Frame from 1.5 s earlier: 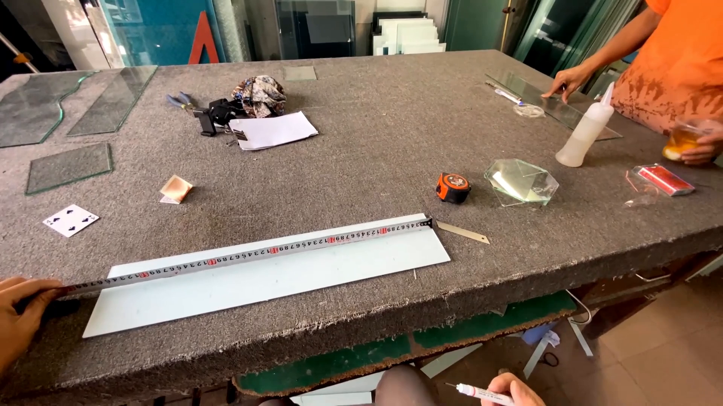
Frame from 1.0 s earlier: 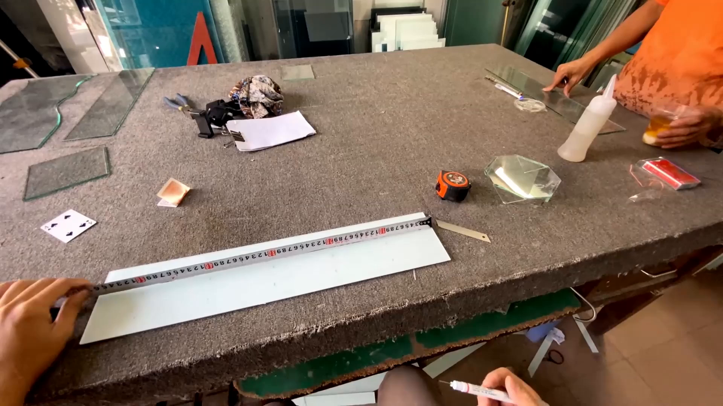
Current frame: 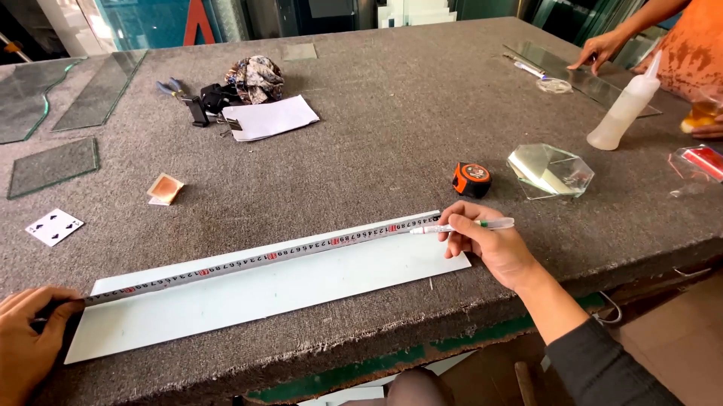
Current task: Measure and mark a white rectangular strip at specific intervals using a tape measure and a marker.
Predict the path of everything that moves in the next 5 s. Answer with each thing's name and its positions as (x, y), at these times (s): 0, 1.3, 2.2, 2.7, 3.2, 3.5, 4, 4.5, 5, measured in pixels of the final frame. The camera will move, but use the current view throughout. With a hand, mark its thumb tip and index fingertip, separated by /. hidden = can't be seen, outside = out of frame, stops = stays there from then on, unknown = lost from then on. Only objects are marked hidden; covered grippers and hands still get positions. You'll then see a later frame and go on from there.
white marker pen: (463, 227) (449, 216) (447, 215) (451, 217) (405, 226) (391, 227) stops
black and orange tape measure with extended blade: (243, 264) hidden hidden (233, 272) (197, 276) stops
right hand: (450, 219)/(442, 227) (428, 213)/(434, 219) (426, 213)/(433, 218) (432, 214)/(440, 223) (389, 225)/(387, 230) (374, 226)/(375, 234) stops

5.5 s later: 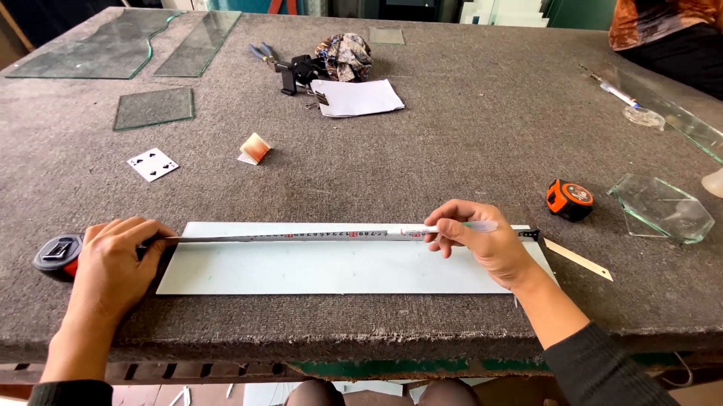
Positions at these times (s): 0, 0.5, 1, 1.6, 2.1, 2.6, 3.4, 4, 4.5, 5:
white marker pen: (443, 229) (413, 235) (413, 235) (413, 234) (389, 228) (346, 227) (344, 228) (326, 219) (262, 224) (269, 225)
black and orange tape measure with extended blade: (277, 238) (283, 237) (283, 237) (283, 236) (289, 235) (289, 231) (287, 232) (281, 228) (258, 225) (255, 228)
left hand: (169, 241)/(173, 241) (170, 241)/(173, 242) (172, 240)/(172, 242) (172, 240)/(174, 240) (177, 242)/(176, 237) (180, 240)/(177, 236) (180, 238)/(177, 235) (183, 235)/(179, 234) stops
right hand: (437, 224)/(428, 227) (406, 230)/(402, 235) (405, 232)/(400, 236) (405, 230)/(400, 234) (382, 220)/(379, 222) (333, 222)/(333, 223) (331, 225)/(332, 227) (314, 211)/(316, 215) (247, 218)/(251, 220) (254, 218)/(257, 221)

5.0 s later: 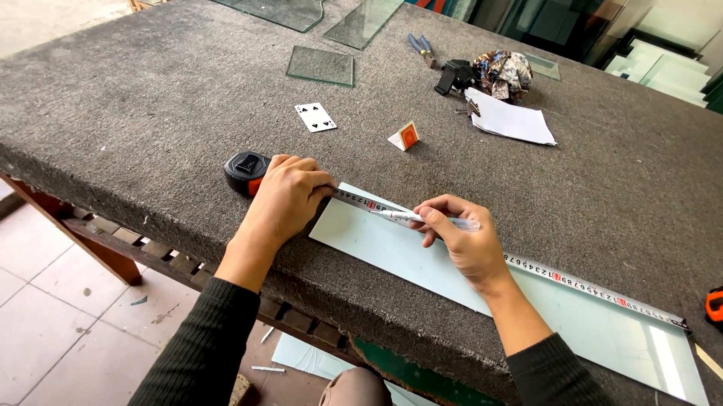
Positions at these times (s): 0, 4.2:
black and orange tape measure with extended blade: (395, 214) (416, 216)
left hand: (335, 193)/(330, 191) (274, 160)/(270, 163)

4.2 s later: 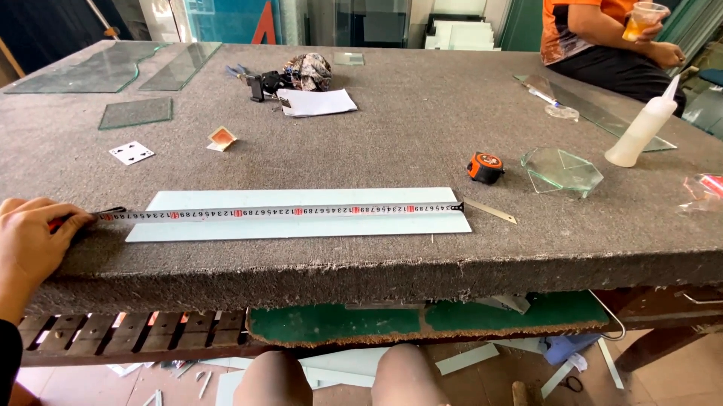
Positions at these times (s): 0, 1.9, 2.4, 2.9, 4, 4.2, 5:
white marker pen: hidden hidden (503, 278) (466, 209) (466, 216) stops
black and orange tape measure with extended blade: (265, 212) hidden (255, 223) (255, 223) (264, 222) stops

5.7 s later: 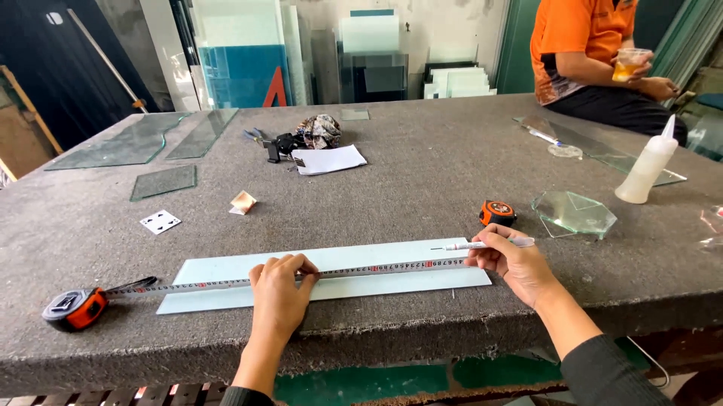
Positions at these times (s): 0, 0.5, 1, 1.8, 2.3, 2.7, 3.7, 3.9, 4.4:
white marker pen: (486, 245) (423, 255) (421, 261) (421, 261) (425, 258) (385, 257) (359, 264) stops
black and orange tape measure with extended blade: (237, 282) (235, 281) (233, 283) (232, 282) (229, 283) (223, 282) (213, 282) stops
left hand: (314, 276)/(314, 276) (311, 279)/(314, 276) (310, 277)/(314, 276) (310, 278)/(313, 275) (305, 277)/(306, 275) (281, 279)/(281, 277) stops
right hand: (481, 237)/(478, 244) (410, 249)/(412, 256) (407, 256)/(408, 260) (408, 257)/(410, 261) (412, 250)/(412, 256) (372, 250)/(371, 255) (351, 256)/(350, 263) stops

